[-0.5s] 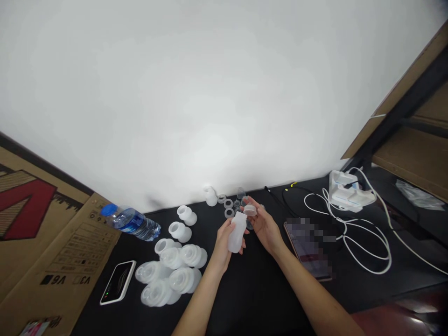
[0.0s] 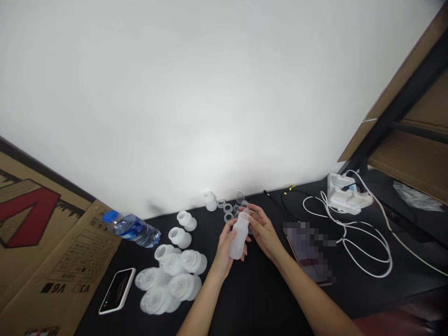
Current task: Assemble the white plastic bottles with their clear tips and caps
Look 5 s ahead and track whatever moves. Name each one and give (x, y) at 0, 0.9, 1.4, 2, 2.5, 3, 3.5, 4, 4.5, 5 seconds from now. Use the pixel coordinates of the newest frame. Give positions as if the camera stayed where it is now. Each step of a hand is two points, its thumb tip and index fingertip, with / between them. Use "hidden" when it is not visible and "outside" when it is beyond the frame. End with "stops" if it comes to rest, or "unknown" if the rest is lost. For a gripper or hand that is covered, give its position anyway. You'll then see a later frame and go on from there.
left hand: (236, 226)/(239, 219) (233, 230)/(243, 240) (240, 235)/(243, 225) (247, 238)/(245, 226) (240, 235)/(239, 222) (240, 235)/(236, 219) (242, 236)/(235, 218) (236, 234)/(230, 216) (246, 239)/(232, 218) (247, 238)/(235, 219)
right hand: (249, 217)/(247, 206) (247, 223)/(244, 218) (250, 226)/(249, 209) (246, 227)/(248, 213) (248, 222)/(244, 209) (248, 226)/(248, 208) (249, 224)/(245, 210) (253, 221)/(246, 210) (249, 225)/(246, 210) (247, 223)/(248, 214)

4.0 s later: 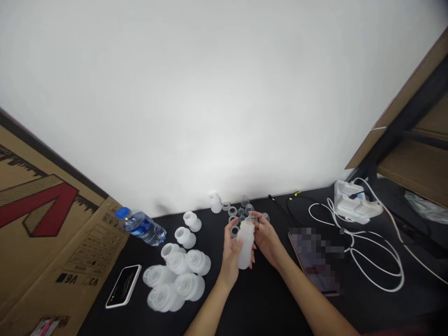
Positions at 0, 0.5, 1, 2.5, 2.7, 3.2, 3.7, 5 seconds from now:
white plastic bottle: (246, 245) (246, 241) (247, 239) (249, 241) (248, 241) (250, 243) (254, 249) (246, 244)
left hand: (242, 236)/(236, 218) (252, 242)/(237, 220) (253, 242)/(240, 222) (250, 239)/(247, 225) (250, 239)/(246, 225) (253, 243)/(246, 222) (259, 248)/(250, 226) (249, 234)/(246, 218)
right hand: (259, 224)/(252, 213) (255, 229)/(252, 213) (253, 227)/(254, 217) (257, 219)/(254, 225) (257, 219)/(252, 223) (256, 221)/(253, 225) (259, 217)/(256, 226) (268, 210)/(268, 211)

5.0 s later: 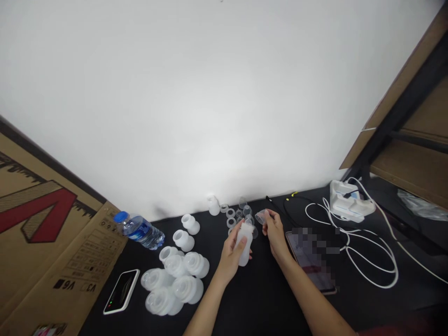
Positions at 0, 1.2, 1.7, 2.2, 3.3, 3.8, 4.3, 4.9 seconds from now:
white plastic bottle: (244, 245) (242, 237) (241, 236) (240, 241) (242, 246) (243, 248) (240, 253) (240, 253)
clear tip with collar: (248, 224) (243, 217) (242, 218) (240, 221) (247, 228) (249, 233) (243, 236) (244, 238)
clear plastic cap: (261, 217) (241, 215) (240, 216) (239, 219) (247, 222) (249, 228) (243, 231) (244, 235)
left hand: (246, 235)/(243, 220) (238, 232)/(234, 217) (236, 233)/(235, 219) (236, 234)/(234, 221) (243, 241)/(232, 224) (249, 248)/(233, 229) (249, 247)/(235, 229) (246, 256)/(230, 229)
right hand: (264, 211)/(265, 211) (238, 247)/(247, 206) (235, 260)/(245, 207) (235, 262)/(241, 210) (246, 226)/(245, 214) (241, 230)/(248, 228) (242, 232)/(239, 230) (237, 240)/(244, 236)

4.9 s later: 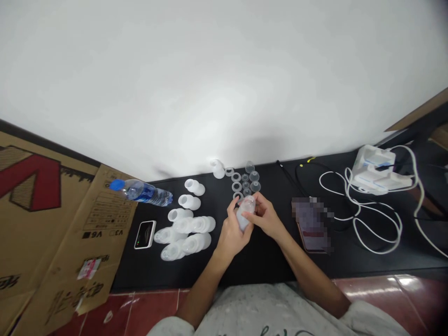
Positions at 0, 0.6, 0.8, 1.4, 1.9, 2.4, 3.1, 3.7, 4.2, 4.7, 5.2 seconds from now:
white plastic bottle: (244, 216) (245, 229) (255, 228) (215, 204) (208, 208) stops
clear tip with collar: (249, 204) (248, 219) (256, 212) (212, 200) (203, 208) stops
clear plastic cap: (249, 203) (248, 217) (255, 210) (212, 199) (203, 207) stops
translucent collar ring: (237, 196) (237, 196) (237, 196) (237, 196) (237, 196) (237, 196) (237, 196) (245, 207) (236, 209) stops
clear nozzle tip: hidden (248, 200) (248, 200) (248, 200) (248, 200) (248, 200) (249, 202) (250, 212) stops
left hand: (250, 222)/(236, 197) (254, 237)/(237, 208) (243, 232)/(250, 217) (261, 241)/(268, 246) (261, 242)/(267, 248) (265, 241)/(270, 246) (241, 217)/(239, 200) (247, 221)/(248, 206) (236, 215)/(236, 212) stops
right hand: (242, 213)/(250, 207) (242, 231)/(245, 218) (250, 221)/(249, 207) (208, 209)/(206, 194) (201, 218)/(196, 200) (245, 205)/(241, 200) (250, 200)/(250, 202) (250, 212)/(250, 212) (247, 213)/(249, 214) stops

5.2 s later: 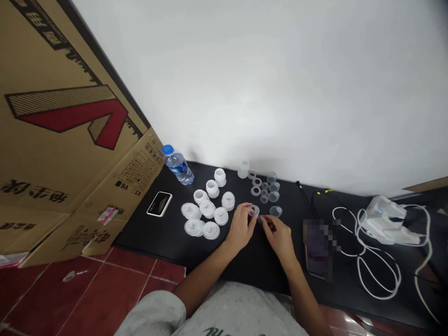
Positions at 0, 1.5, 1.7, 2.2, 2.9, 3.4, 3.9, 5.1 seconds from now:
translucent collar ring: (254, 211) (258, 216) (260, 216) (261, 219) (260, 218) (261, 220) (262, 221) (259, 225)
white plastic bottle: (244, 169) (244, 169) (244, 169) (244, 169) (244, 169) (244, 169) (244, 169) (248, 182)
left hand: (254, 215)/(255, 213) (256, 215)/(257, 213) (258, 216)/(258, 215) (260, 224)/(265, 219) (258, 221)/(263, 218) (258, 223)/(264, 220) (257, 224)/(262, 221) (256, 227)/(261, 225)
right hand: (262, 219)/(262, 218) (260, 222)/(260, 220) (264, 218)/(265, 219) (265, 221)/(263, 215) (264, 219)/(266, 221) (265, 218)/(266, 222) (265, 222)/(265, 223) (256, 181)/(256, 182)

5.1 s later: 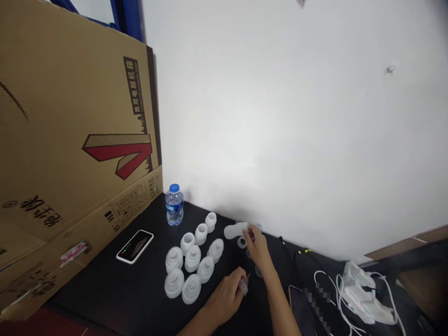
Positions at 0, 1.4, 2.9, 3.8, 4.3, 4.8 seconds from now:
translucent collar ring: (243, 286) (236, 261) (237, 264) (234, 264) (240, 259) (248, 265)
clear nozzle tip: (246, 281) hidden hidden (232, 255) (240, 251) (251, 260)
white plastic bottle: (236, 231) (246, 278) (247, 280) (241, 284) stops
left hand: (240, 287)/(246, 284) (234, 259)/(238, 256) (237, 260)/(240, 259) (237, 260)/(241, 266) (244, 271)/(244, 258) (245, 273)/(244, 265)
right hand: (245, 230)/(244, 232) (246, 284)/(249, 268) (259, 275)/(250, 286) (238, 292)/(240, 302) (250, 278)/(239, 294) (271, 262)/(268, 259)

